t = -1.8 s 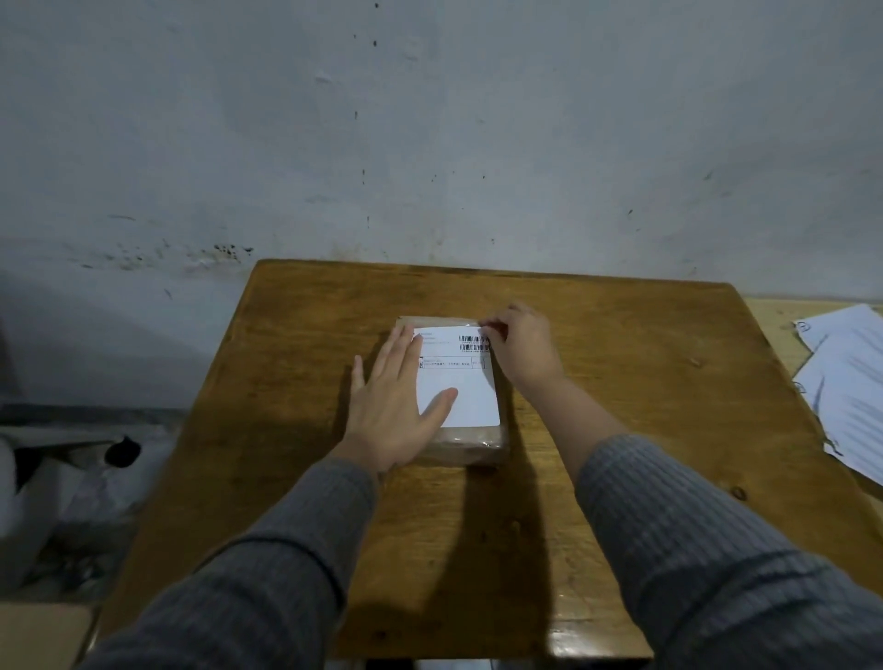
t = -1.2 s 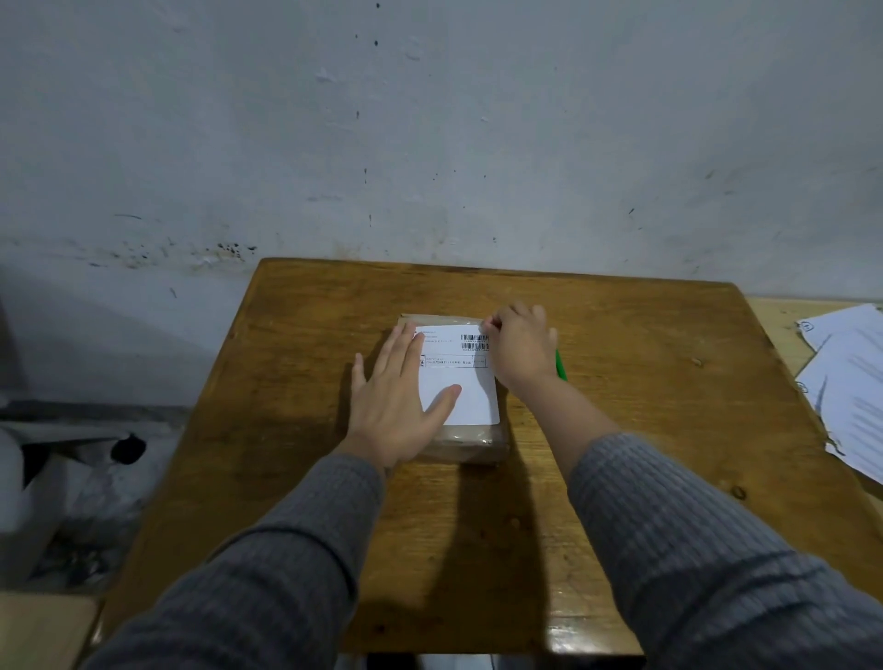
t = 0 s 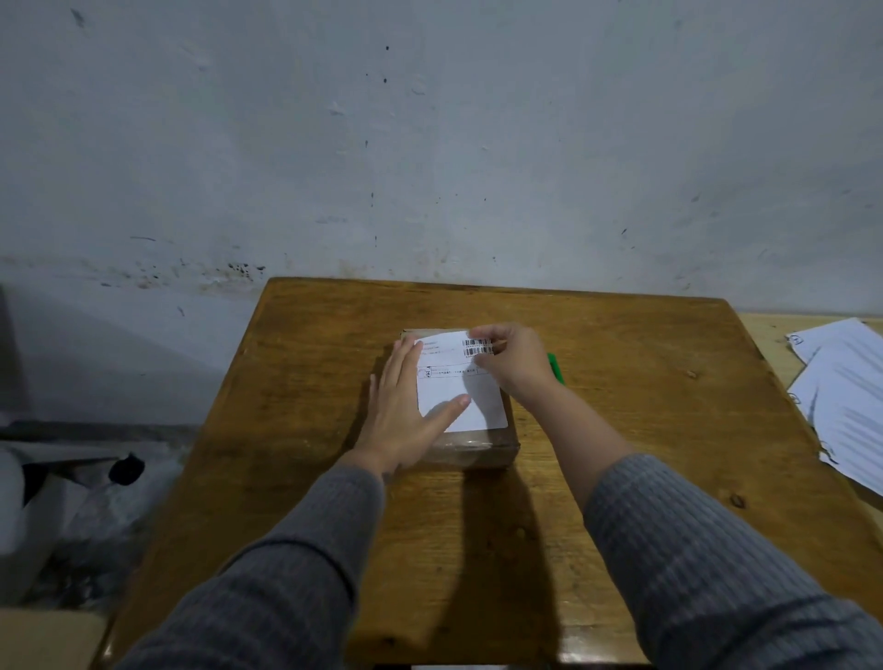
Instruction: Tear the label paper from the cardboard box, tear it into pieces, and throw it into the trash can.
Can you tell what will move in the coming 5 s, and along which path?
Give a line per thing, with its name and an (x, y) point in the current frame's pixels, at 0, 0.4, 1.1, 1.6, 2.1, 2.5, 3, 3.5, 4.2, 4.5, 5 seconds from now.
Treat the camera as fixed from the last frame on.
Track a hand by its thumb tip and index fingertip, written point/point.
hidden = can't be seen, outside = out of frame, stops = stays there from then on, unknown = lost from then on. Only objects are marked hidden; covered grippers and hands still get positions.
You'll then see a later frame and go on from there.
white paper shipping label: (461, 381) (459, 383) (466, 376) (501, 393) (689, 572) outside outside outside outside outside outside
left hand: (468, 395)/(417, 333) (470, 455)/(413, 345) (468, 451)/(415, 348) (483, 351)/(479, 306) (670, 484)/(677, 478) outside outside outside outside outside outside
right hand: (478, 356)/(469, 331) (472, 350)/(471, 336) (502, 329)/(492, 331) (530, 341)/(527, 338) (690, 478)/(676, 458) outside outside outside outside outside outside

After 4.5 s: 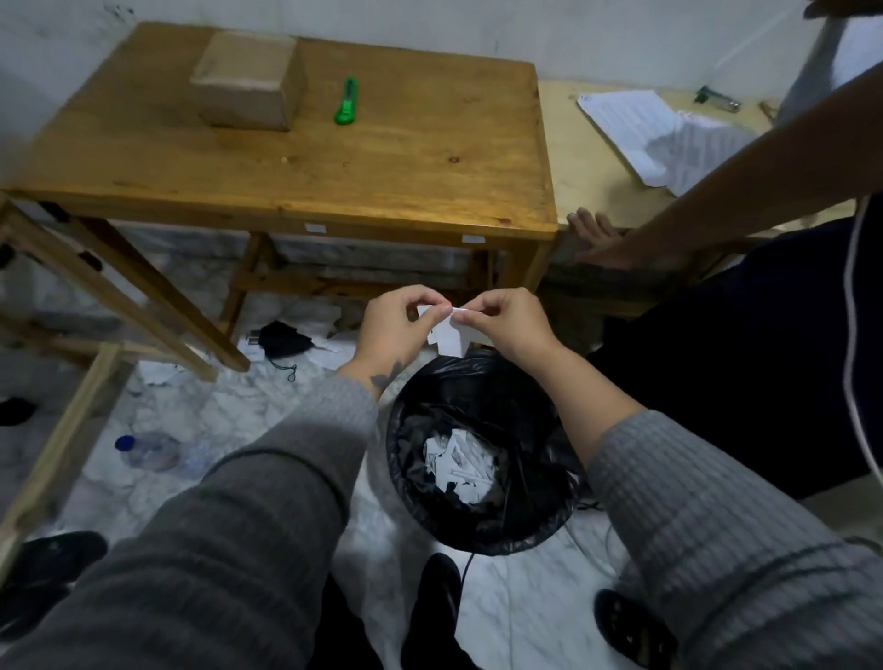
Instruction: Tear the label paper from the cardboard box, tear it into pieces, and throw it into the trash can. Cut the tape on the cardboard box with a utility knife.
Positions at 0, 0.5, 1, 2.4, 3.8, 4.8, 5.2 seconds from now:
white paper shipping label: (447, 332) (454, 360) (488, 357) hidden hidden hidden hidden
green utility knife: (346, 102) (346, 102) (346, 102) (346, 102) (342, 91) (282, 1) (280, 10)
left hand: (449, 306)/(452, 306) (451, 328)/(455, 340) (394, 328)/(402, 339) (414, 288)/(422, 286) (242, 38)/(225, 16) (253, 46)/(228, 24) (252, 45)/(228, 22)
right hand: (450, 313)/(454, 318) (461, 329)/(464, 341) (509, 333)/(499, 336) (459, 287)/(452, 289) (334, 92)/(349, 83) (288, 16)/outside (287, 11)/outside

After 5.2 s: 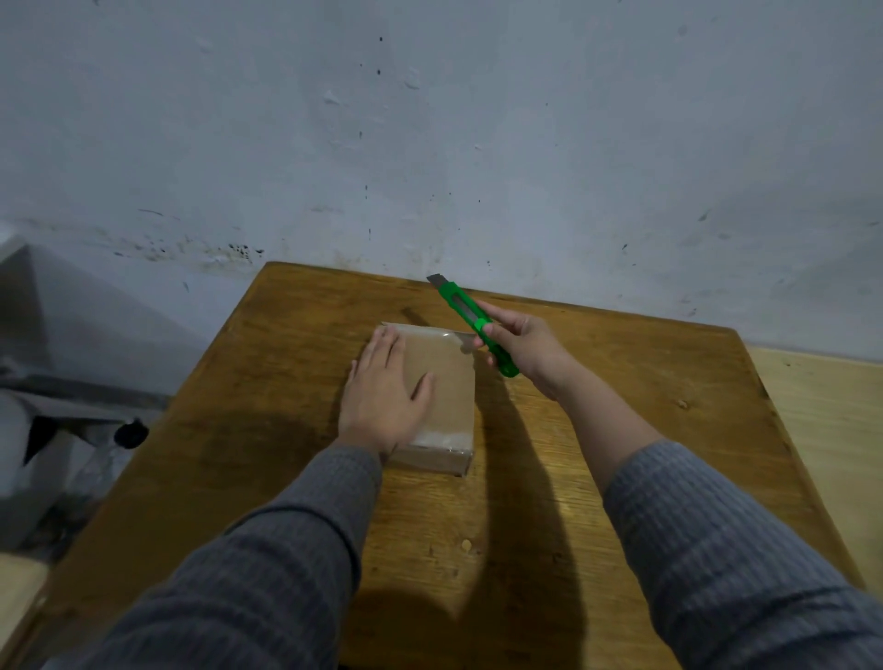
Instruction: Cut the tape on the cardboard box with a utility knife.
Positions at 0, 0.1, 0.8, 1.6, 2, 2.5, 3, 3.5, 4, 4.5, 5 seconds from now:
green utility knife: (475, 323) (463, 316) (429, 322) (441, 323) (467, 327) (506, 335) (516, 340) (487, 379) (402, 447) (389, 443) (434, 446)
left hand: (432, 366)/(396, 323) (431, 366)/(396, 322) (452, 381)/(382, 323) (452, 380)/(382, 323) (452, 381)/(383, 323) (453, 383)/(384, 324) (452, 382)/(385, 326) (409, 445)/(384, 355) (377, 446)/(374, 373) (375, 447)/(371, 374) (401, 464)/(395, 366)
right hand: (485, 327)/(477, 302) (475, 325)/(466, 299) (445, 318)/(428, 299) (462, 314)/(438, 301) (490, 316)/(465, 302) (529, 328)/(505, 310) (526, 350)/(524, 335) (510, 381)/(495, 357) (442, 442)/(420, 412) (422, 429)/(400, 403) (473, 430)/(445, 410)

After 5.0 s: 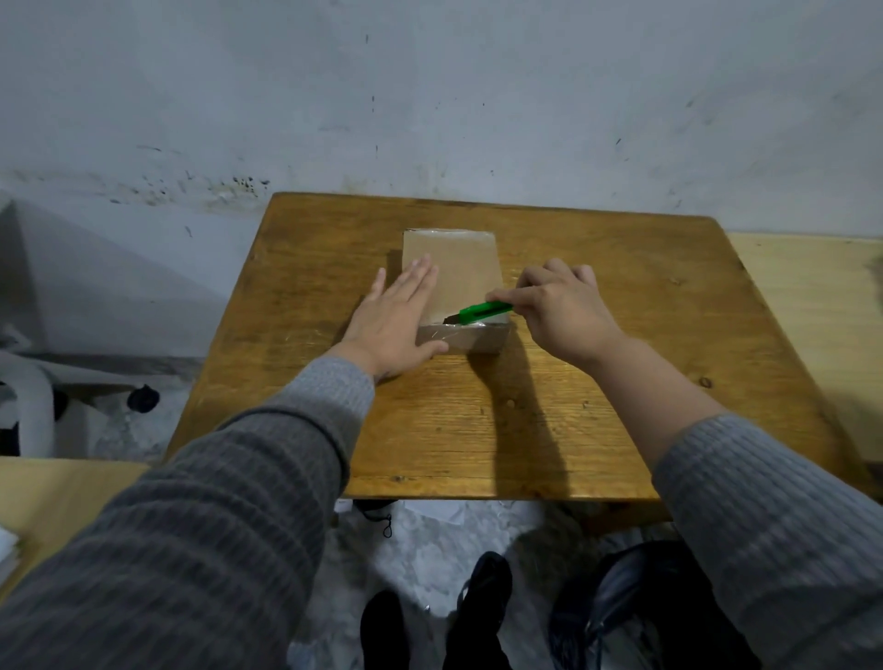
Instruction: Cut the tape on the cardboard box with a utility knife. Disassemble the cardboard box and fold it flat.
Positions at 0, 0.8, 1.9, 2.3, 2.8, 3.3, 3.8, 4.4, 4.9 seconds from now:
brown cardboard box: (454, 287) (454, 287) (454, 287) (454, 287) (458, 291) (444, 292) (445, 267) (440, 269) (439, 276)
green utility knife: (486, 311) (545, 319) (585, 257) (599, 258) (594, 268) stops
left hand: (450, 341)/(434, 258) (454, 343)/(452, 270) (488, 300)/(464, 244) (487, 282)/(464, 231) (491, 269)/(471, 225) (457, 261)/(446, 228) (428, 275)/(404, 232) (415, 299)/(376, 233) (409, 306)/(382, 255)
right hand: (515, 296)/(486, 286) (582, 312)/(549, 301) (588, 280)/(599, 261) (599, 271)/(608, 265) (558, 266)/(564, 257) (457, 298)/(502, 282) (489, 252)/(499, 233) (462, 298)/(478, 257) (472, 258)/(491, 237)

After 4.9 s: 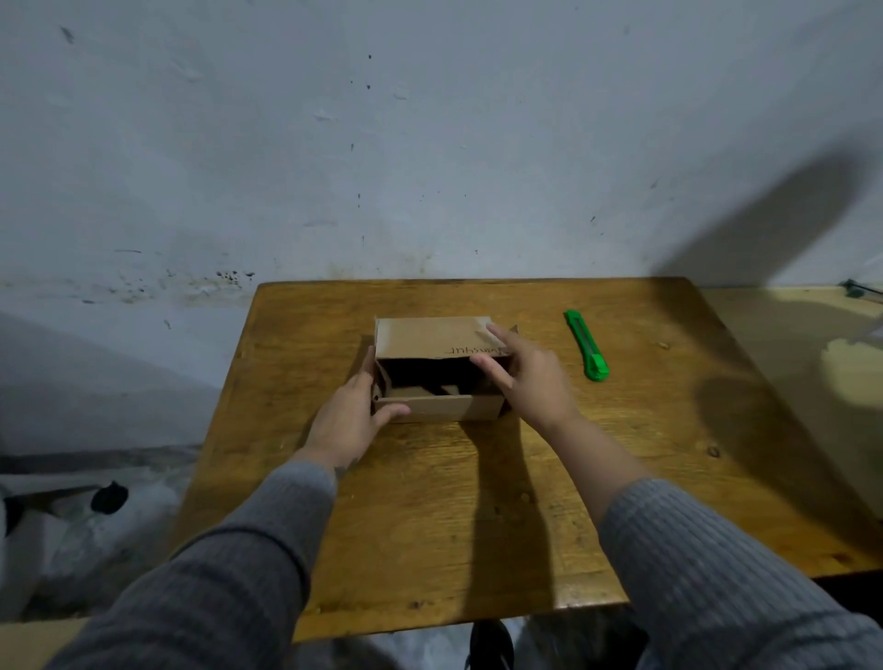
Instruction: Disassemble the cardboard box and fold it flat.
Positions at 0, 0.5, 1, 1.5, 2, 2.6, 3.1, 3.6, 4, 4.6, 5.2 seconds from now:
brown cardboard box: (437, 367) (446, 366) (447, 360) (445, 344) (443, 352) (445, 369) (452, 371) (443, 375) (441, 406) (439, 406) (446, 410)
left hand: (410, 402)/(378, 349) (401, 355)/(389, 297) (411, 343)/(391, 268) (428, 378)/(351, 312) (413, 401)/(380, 337) (411, 430)/(383, 362) (413, 430)/(386, 361) (415, 420)/(377, 358) (407, 432)/(358, 366) (399, 457)/(390, 412) (396, 458)/(387, 419)
right hand: (473, 353)/(487, 326) (478, 321)/(516, 286) (480, 377)/(514, 333) (511, 306)/(512, 262) (502, 301)/(499, 261) (492, 321)/(498, 263) (486, 323)/(510, 268) (426, 425)/(441, 395) (421, 485)/(450, 423) (423, 484)/(447, 424) (455, 485)/(466, 466)

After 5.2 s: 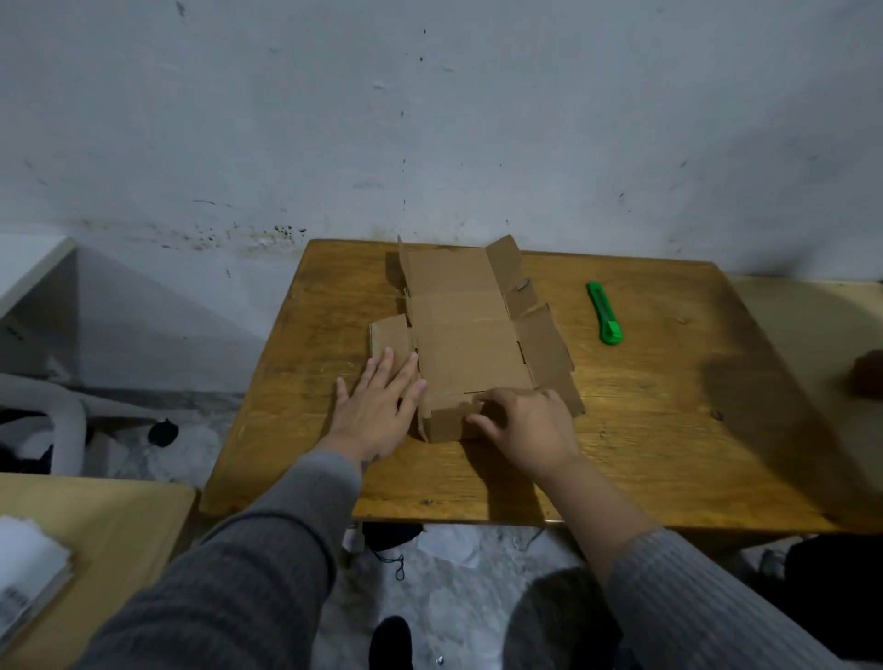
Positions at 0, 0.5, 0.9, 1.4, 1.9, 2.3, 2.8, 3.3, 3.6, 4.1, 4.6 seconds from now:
brown cardboard box: (466, 347) (472, 365) (460, 364) (458, 361) (459, 363) (455, 362) (451, 359) (451, 360) (456, 366) (459, 354) (456, 349)
left hand: (420, 379)/(415, 351) (428, 416)/(406, 369) (433, 416)/(409, 363) (454, 412)/(437, 363) (446, 421)/(404, 364) (441, 421)/(396, 363) (445, 392)/(395, 346) (448, 373)/(400, 310) (447, 382)/(405, 320) (449, 376)/(403, 318) (451, 377)/(380, 313)
right hand: (469, 405)/(480, 395) (478, 468)/(503, 399) (450, 460)/(477, 405) (470, 423)/(495, 365) (472, 430)/(499, 376) (469, 432)/(496, 376) (485, 374)/(500, 366) (510, 293)/(520, 270) (514, 267)/(525, 249) (517, 266)/(536, 235) (508, 292)/(549, 234)

